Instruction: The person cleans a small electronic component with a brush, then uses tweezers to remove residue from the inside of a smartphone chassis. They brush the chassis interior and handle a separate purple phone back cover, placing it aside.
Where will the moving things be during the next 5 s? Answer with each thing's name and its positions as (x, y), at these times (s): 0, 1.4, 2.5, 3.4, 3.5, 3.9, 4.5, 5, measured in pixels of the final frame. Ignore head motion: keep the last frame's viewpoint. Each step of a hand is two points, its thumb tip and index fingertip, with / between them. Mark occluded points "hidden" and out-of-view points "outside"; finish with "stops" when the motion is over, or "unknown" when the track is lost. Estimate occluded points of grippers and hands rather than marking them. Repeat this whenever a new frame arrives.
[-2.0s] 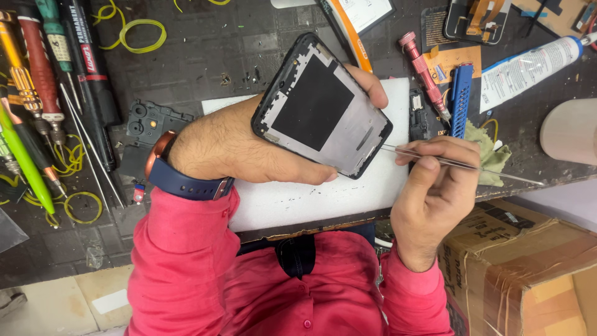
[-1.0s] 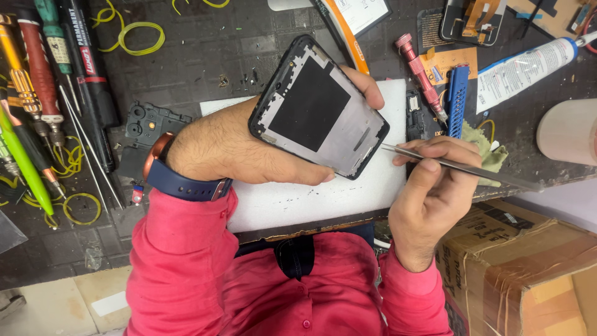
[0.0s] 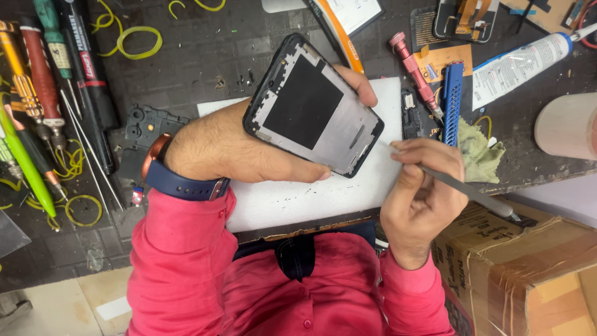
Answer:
metal tweezers: (448, 180) (424, 173) (416, 194) (368, 178) (368, 178) (363, 185) (365, 180) (364, 188)
right hand: (409, 154)/(407, 153) (376, 167)/(379, 167) (373, 179)/(375, 179) (346, 178)/(357, 174) (345, 177)/(357, 174) (345, 179)/(353, 176) (340, 178)/(358, 176) (345, 178)/(353, 175)

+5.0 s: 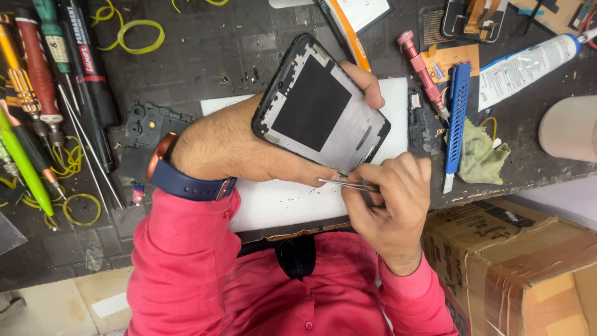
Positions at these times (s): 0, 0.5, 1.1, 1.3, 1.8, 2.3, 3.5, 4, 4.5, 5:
smartphone chassis: (322, 106) (325, 104) (344, 106) (320, 132) (304, 140) (311, 145) (306, 158) stops
metal tweezers: (368, 188) (371, 184) (451, 175) (465, 176) (468, 163) (451, 163) (450, 166) stops
left hand: (331, 189)/(376, 94) (334, 188)/(370, 104) (342, 146)/(379, 122) (326, 148)/(322, 145) (324, 166)/(339, 116) (318, 148)/(311, 136) (318, 164)/(312, 147) (323, 164)/(313, 149) (321, 164)/(311, 152) (316, 165)/(312, 151)
right hand: (349, 178)/(358, 175) (346, 180)/(362, 175) (444, 185)/(428, 179) (457, 176)/(446, 171) (437, 160)/(450, 153) (421, 157)/(440, 155) (420, 146)/(445, 156) (419, 146)/(443, 155) (418, 147)/(444, 156) (414, 152)/(440, 160)

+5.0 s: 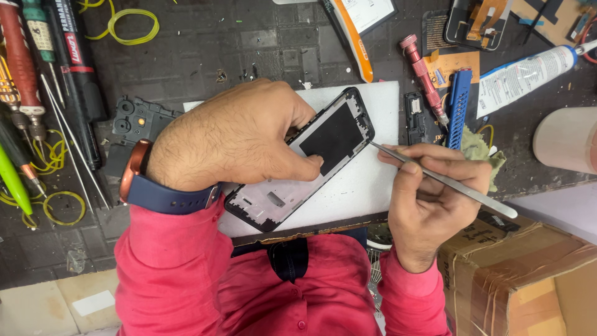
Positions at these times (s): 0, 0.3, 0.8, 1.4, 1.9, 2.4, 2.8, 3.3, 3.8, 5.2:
smartphone chassis: (300, 161) (300, 162) (299, 162) (297, 163) (298, 163) (300, 163) (300, 163) (302, 153) (330, 141) (316, 182)
metal tweezers: (443, 178) (440, 179) (441, 176) (432, 179) (414, 192) (402, 201) (401, 202) (459, 190) (542, 150) hidden
orange and white toothbrush: (351, 30) (351, 30) (351, 30) (351, 30) (351, 30) (351, 30) (351, 30) (351, 30) (351, 30) outside
left hand: (311, 170)/(307, 154) (312, 172)/(309, 153) (312, 171)/(307, 154) (314, 172)/(303, 162) (311, 170)/(292, 155) (312, 169)/(292, 156) (315, 171)/(289, 154) (314, 161)/(302, 145) (337, 144)/(313, 135) (333, 190)/(338, 151)
right hand: (409, 158)/(435, 167) (407, 160)/(430, 167) (406, 160)/(431, 167) (397, 166)/(423, 167) (379, 174)/(407, 178) (372, 183)/(400, 184) (366, 186)/(394, 188) (439, 189)/(426, 187) (487, 94)/(514, 119) (378, 20)/(385, 6)

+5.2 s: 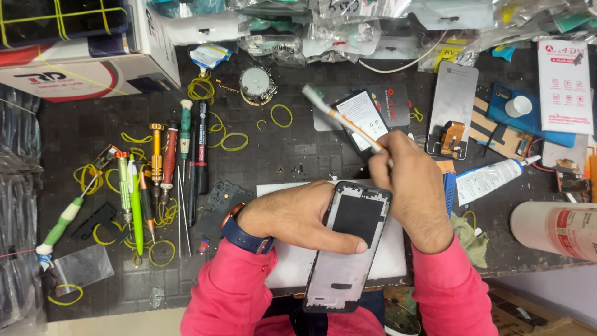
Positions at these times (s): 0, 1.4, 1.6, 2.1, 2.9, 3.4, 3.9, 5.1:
smartphone chassis: (348, 247) (327, 186) (326, 185) (337, 189) (335, 181) (358, 232) (359, 240) (349, 237)
orange and white toothbrush: (351, 126) (376, 221) (375, 213) (384, 289) (374, 317) (470, 165) (395, 144) (411, 137)
left hand: (360, 251)/(361, 227) (324, 170)/(362, 157) (323, 157)/(361, 156) (286, 126)/(369, 162) (265, 132)/(359, 147) (328, 157)/(403, 215) (381, 189)/(380, 211) (369, 212)/(382, 212)
right hand: (380, 151)/(383, 144) (384, 259)/(385, 212) (385, 256)/(385, 207) (397, 315)/(396, 279) (377, 326)/(380, 295) (441, 212)/(432, 190) (414, 186)/(402, 190) (398, 207)/(398, 197)

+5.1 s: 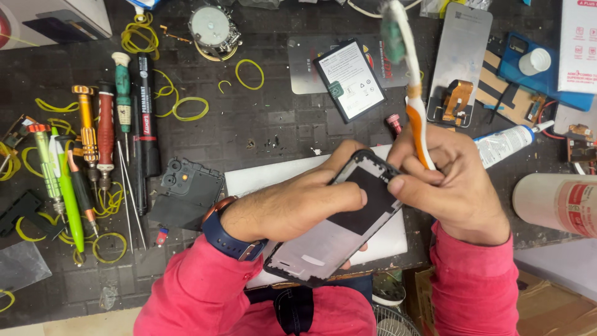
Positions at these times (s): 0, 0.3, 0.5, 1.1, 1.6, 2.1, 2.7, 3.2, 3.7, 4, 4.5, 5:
smartphone chassis: (333, 220) (333, 215) (333, 217) (364, 225) (322, 213) (365, 211) (362, 197) (338, 214) (326, 210) (323, 203) stops
orange and white toothbrush: (415, 98) (393, 93) (399, 98) (498, 93) outside (461, 283) (437, 243) (408, 316) (390, 295) (376, 271) (456, 229) (467, 179)
left hand: (357, 192)/(372, 190) (352, 189)/(362, 183) (361, 198)/(371, 177) (380, 252)/(407, 221) (308, 200)/(391, 213) (384, 257)/(379, 162) (289, 150)/(293, 82) (57, 216)/(115, 104) outside/(60, 116) (20, 193)/(105, 122) (270, 286)/(253, 271) (295, 251)/(281, 247)
right hand: (391, 185)/(392, 173) (389, 178)/(385, 160) (391, 182)/(390, 164) (446, 186)/(457, 181) (537, 116)/(505, 127) (384, 299)/(397, 255) (406, 250)/(395, 229) (386, 259)/(392, 244) (378, 251)/(372, 230) (379, 245)/(370, 221) (401, 236)/(413, 206) (382, 222)/(405, 190)

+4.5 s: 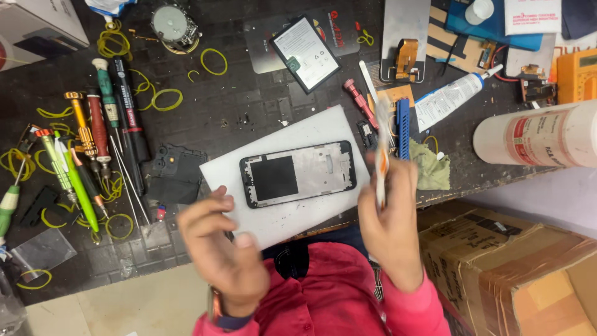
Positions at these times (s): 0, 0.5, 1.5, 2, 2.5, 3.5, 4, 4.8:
orange and white toothbrush: (382, 157) (381, 112) stops
left hand: (246, 229)/(233, 220) (278, 213)/(263, 208) (351, 313)/(356, 255) (287, 247)/(260, 198) (277, 241)/(268, 220) (290, 240)/(279, 215) (278, 254)/(270, 228) (259, 283)/(239, 255)
right hand: (370, 189)/(374, 160) (351, 178)/(364, 146) (398, 220)/(354, 150) (503, 268)/(485, 251) unknown

